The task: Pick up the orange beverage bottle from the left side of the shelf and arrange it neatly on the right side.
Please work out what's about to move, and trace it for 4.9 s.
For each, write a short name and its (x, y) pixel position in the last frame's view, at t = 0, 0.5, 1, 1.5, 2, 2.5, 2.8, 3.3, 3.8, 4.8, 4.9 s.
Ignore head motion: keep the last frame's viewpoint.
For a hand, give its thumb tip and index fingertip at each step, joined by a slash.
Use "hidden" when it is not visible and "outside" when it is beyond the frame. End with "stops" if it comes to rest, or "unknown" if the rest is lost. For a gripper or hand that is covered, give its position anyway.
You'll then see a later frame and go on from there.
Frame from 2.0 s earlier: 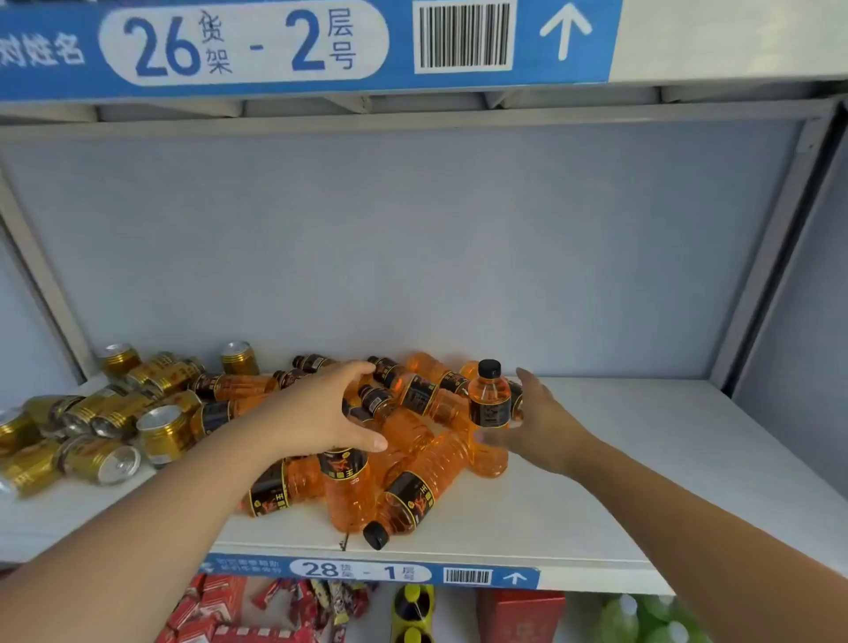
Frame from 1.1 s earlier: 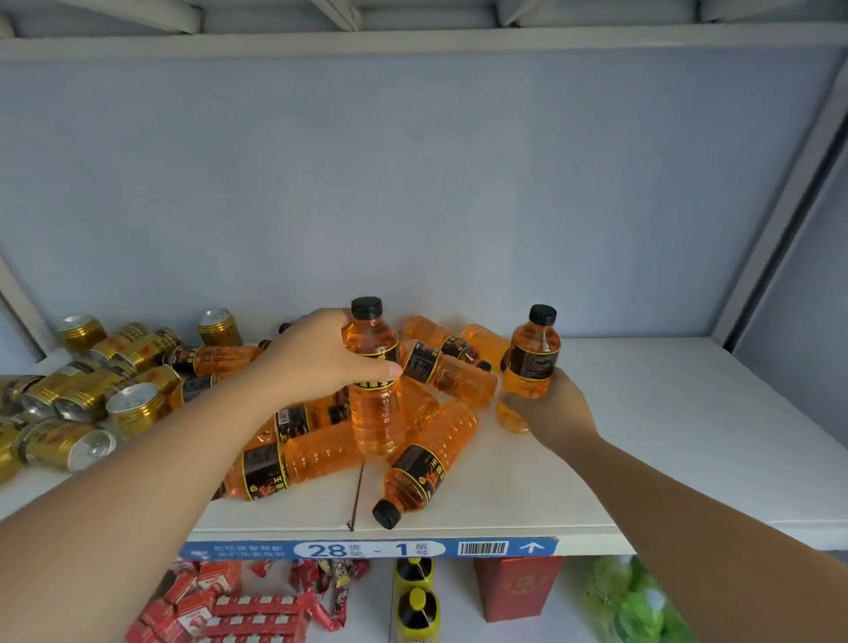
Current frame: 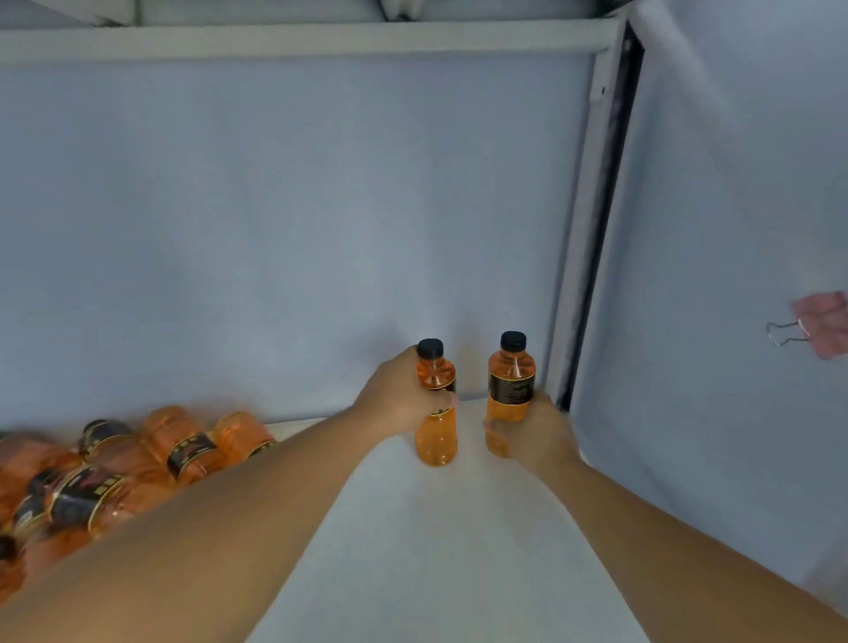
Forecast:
orange drink bottle with black cap: (510, 394) (516, 372) stops
orange drink bottle with black cap: (435, 402) (454, 373) (457, 367) stops
orange drink bottle with black cap: (246, 439) (246, 439) (246, 439) (246, 439) (260, 455) (258, 452) (267, 447) (409, 429) (489, 421) (396, 373) (396, 372)
orange drink bottle with black cap: (106, 501) (106, 501) (106, 501) (106, 501) (106, 501) (131, 512) (124, 501) (274, 422) (412, 401) (335, 377) (335, 377)
left hand: (458, 396)/(442, 381) (474, 371)/(461, 346) (477, 379)/(454, 342) (298, 430)/(291, 409) (168, 479)/(181, 448) (73, 540)/(136, 466) (102, 494)/(130, 446) (299, 394)/(298, 375) (436, 383)/(424, 374) (349, 364)/(341, 349) (350, 363)/(341, 347)
right hand: (487, 420)/(507, 405) (498, 405)/(512, 386) (495, 406)/(521, 389) (427, 444)/(451, 436) (252, 505)/(302, 465) (255, 491)/(289, 469) (254, 469)/(291, 453) (386, 397)/(407, 395) (468, 390)/(485, 383) (374, 353)/(399, 333) (373, 354)/(400, 332)

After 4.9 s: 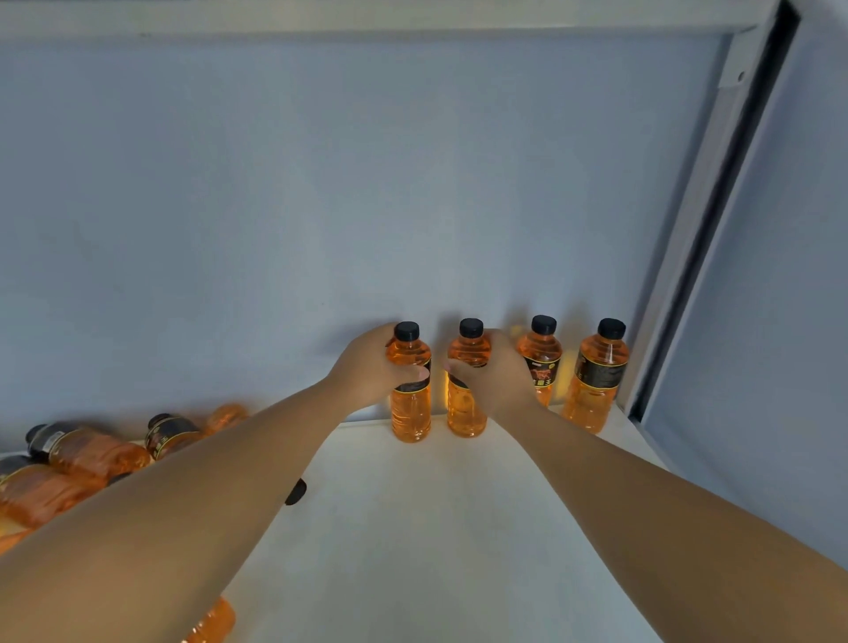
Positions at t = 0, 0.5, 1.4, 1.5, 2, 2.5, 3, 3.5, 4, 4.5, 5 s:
orange drink bottle with black cap: (236, 427) (236, 427) (236, 427) (236, 427) (230, 457) (229, 450) (229, 448) (244, 446) (319, 447) (514, 452) (622, 440)
orange drink bottle with black cap: (175, 435) (175, 435) (175, 435) (175, 435) (190, 467) (209, 465) (197, 470) (181, 439) (256, 414) (439, 417) (554, 424)
left hand: (426, 367)/(416, 351) (433, 375)/(421, 359) (232, 486)/(209, 503) (200, 494)/(174, 519) (193, 441)/(160, 468) (220, 436)/(177, 426) (208, 450)/(171, 439) (184, 428)/(163, 431) (268, 432)/(261, 408) (459, 451)/(440, 403) (579, 455)/(552, 402)
right hand: (448, 359)/(474, 335) (447, 371)/(471, 343) (350, 488)/(372, 459) (324, 501)/(349, 462) (250, 496)/(290, 455) (243, 486)/(282, 459) (235, 471)/(273, 429) (232, 429)/(269, 394) (300, 408)/(330, 387) (494, 415)/(513, 403) (600, 410)/(617, 397)

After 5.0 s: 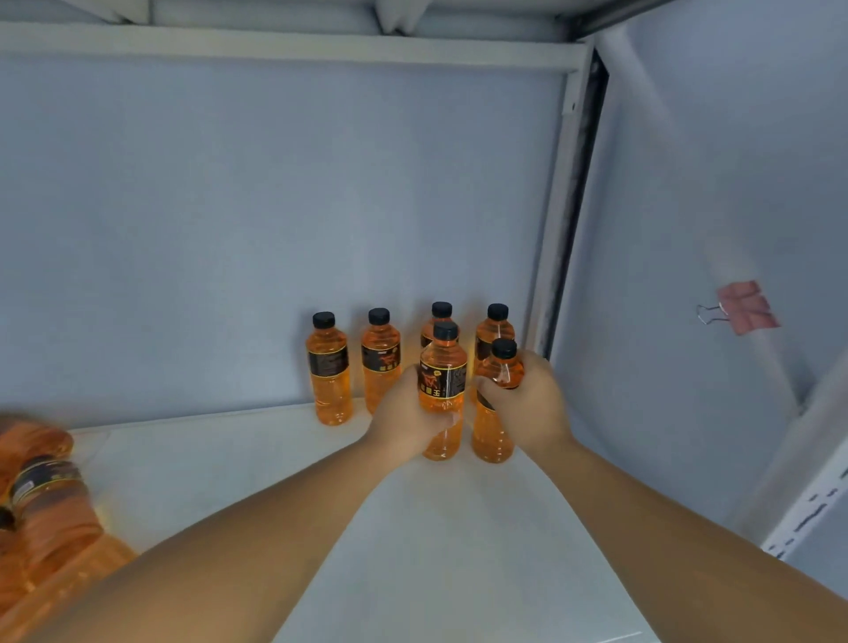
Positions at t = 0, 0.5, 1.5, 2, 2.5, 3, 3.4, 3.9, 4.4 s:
orange drink bottle with black cap: (66, 583) (66, 583) (66, 583) outside outside outside (182, 449) (372, 404) (390, 391)
orange drink bottle with black cap: (8, 563) (8, 563) (8, 563) outside (24, 565) outside (102, 415) (310, 389) (339, 402)
left hand: (461, 415)/(442, 372) (468, 415)/(443, 372) (273, 472)/(251, 455) outside (33, 513)/outside (10, 497)/outside (110, 408)/(91, 431) (328, 393)/(316, 387) (353, 416)/(340, 390)
right hand: (478, 376)/(493, 365) (485, 380)/(503, 349) (306, 476)/(314, 428) outside/(18, 593) outside outside/(11, 595) (142, 499)/(185, 440) (347, 422)/(377, 386) (367, 409)/(402, 378)

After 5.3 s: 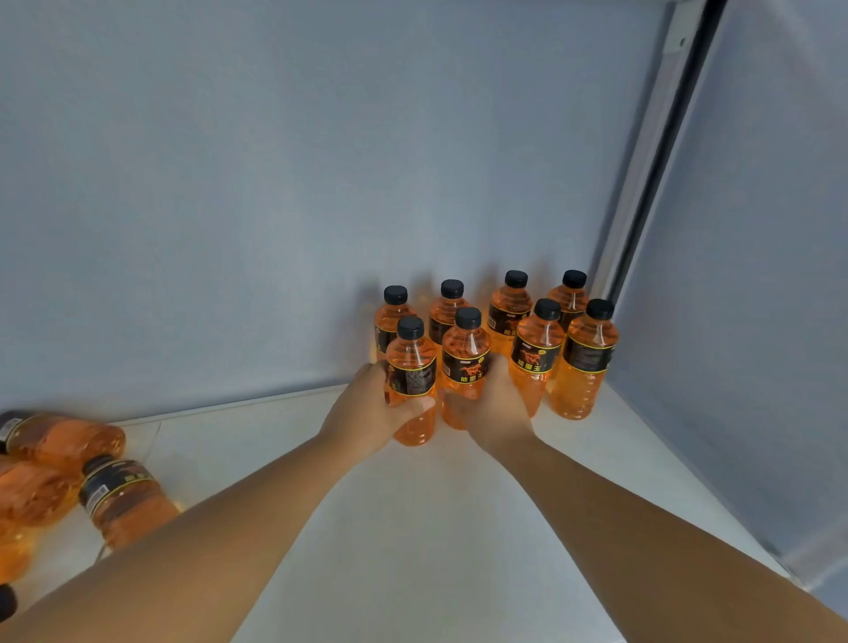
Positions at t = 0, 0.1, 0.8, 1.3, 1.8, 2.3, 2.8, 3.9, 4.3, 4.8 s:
orange drink bottle with black cap: (126, 501) (126, 501) (126, 501) (139, 520) (150, 489) (205, 437) (386, 410) (578, 400) (571, 389) (565, 385)
orange drink bottle with black cap: outside outside outside outside outside outside outside (611, 434) (604, 421) (583, 415)
left hand: (435, 398)/(415, 365) (435, 398)/(417, 368) (304, 539)/(298, 515) outside outside outside (169, 540)/(149, 509) (621, 407)/(599, 374) (618, 398)/(592, 361) (580, 451)/(549, 395)
right hand: (441, 389)/(473, 355) (443, 396)/(476, 359) (385, 507)/(401, 485) (129, 582)/(189, 525) (102, 571)/(172, 508) (132, 495)/(179, 496) (286, 499)/(357, 429) (603, 457)/(624, 418) (594, 444)/(623, 399) (605, 448)/(629, 421)

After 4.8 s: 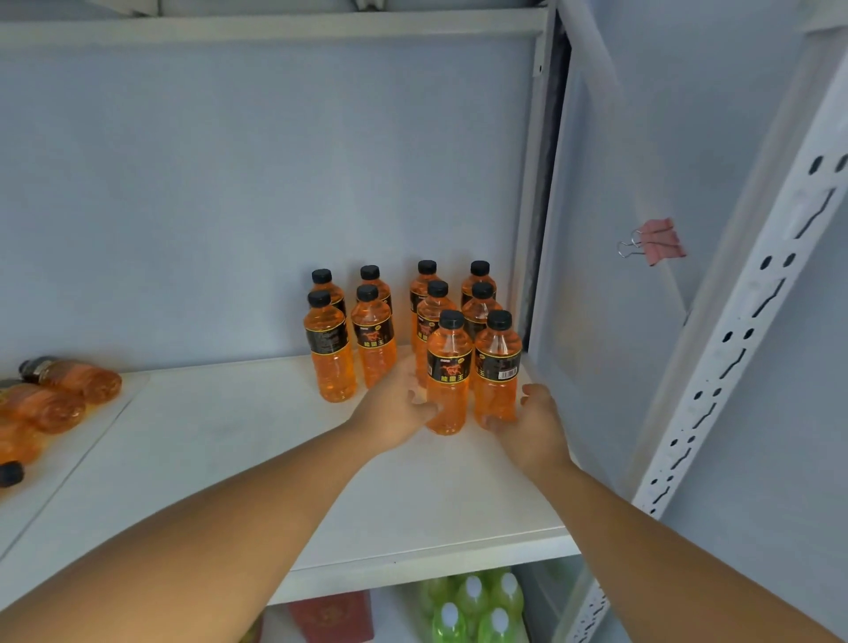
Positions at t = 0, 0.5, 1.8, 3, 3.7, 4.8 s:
orange drink bottle with black cap: outside outside outside (68, 414) (333, 386) (377, 377)
orange drink bottle with black cap: outside outside outside outside (255, 396) (319, 382)
left hand: (445, 403)/(430, 358) (239, 484)/(240, 458) outside outside (280, 416)/(274, 393) (344, 408)/(330, 376)
right hand: (482, 408)/(515, 391) (355, 447)/(384, 433) outside (48, 422)/(91, 402) (317, 399)/(354, 363) (361, 408)/(395, 366)

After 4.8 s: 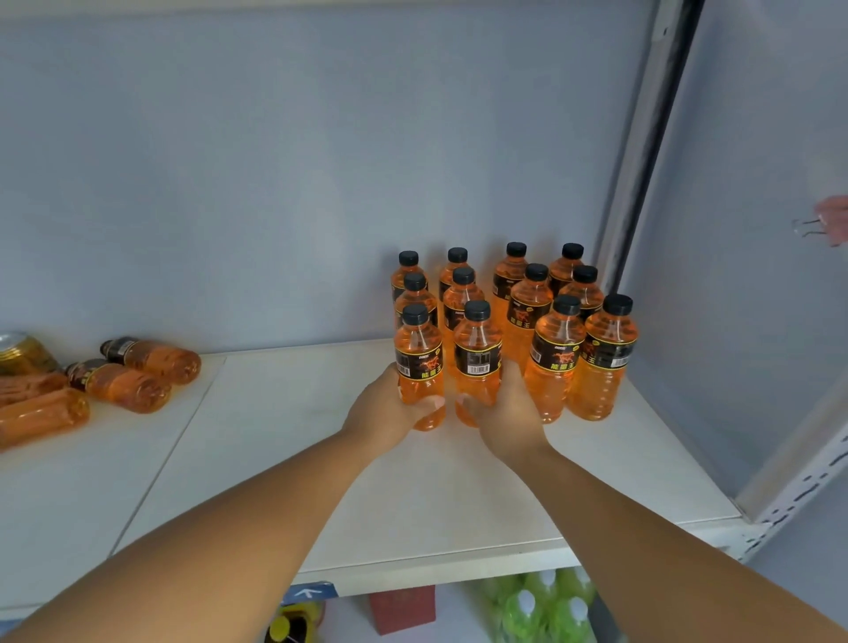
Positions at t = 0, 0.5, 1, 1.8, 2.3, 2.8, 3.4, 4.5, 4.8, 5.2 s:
orange drink bottle with black cap: (122, 384) (122, 384) (122, 384) (102, 380) (106, 373) (156, 349) (460, 426) (651, 414) stops
orange drink bottle with black cap: (37, 418) (37, 418) (37, 418) (45, 426) (16, 402) (66, 373) (367, 422) (580, 421) stops
left hand: (446, 394)/(422, 361) (292, 472)/(290, 452) outside outside outside (41, 350)/(43, 334) (382, 411)/(383, 370) (624, 414)/(599, 364) (624, 427)/(586, 355) (508, 483)/(488, 423)
right hand: (459, 394)/(491, 351) (393, 434)/(404, 437) (91, 486)/(131, 460) (90, 404)/(139, 366) (95, 394)/(142, 378) (134, 375)/(185, 352) (433, 445)/(478, 412) (610, 449)/(646, 408) (606, 459)/(639, 419) (602, 493)/(619, 491)

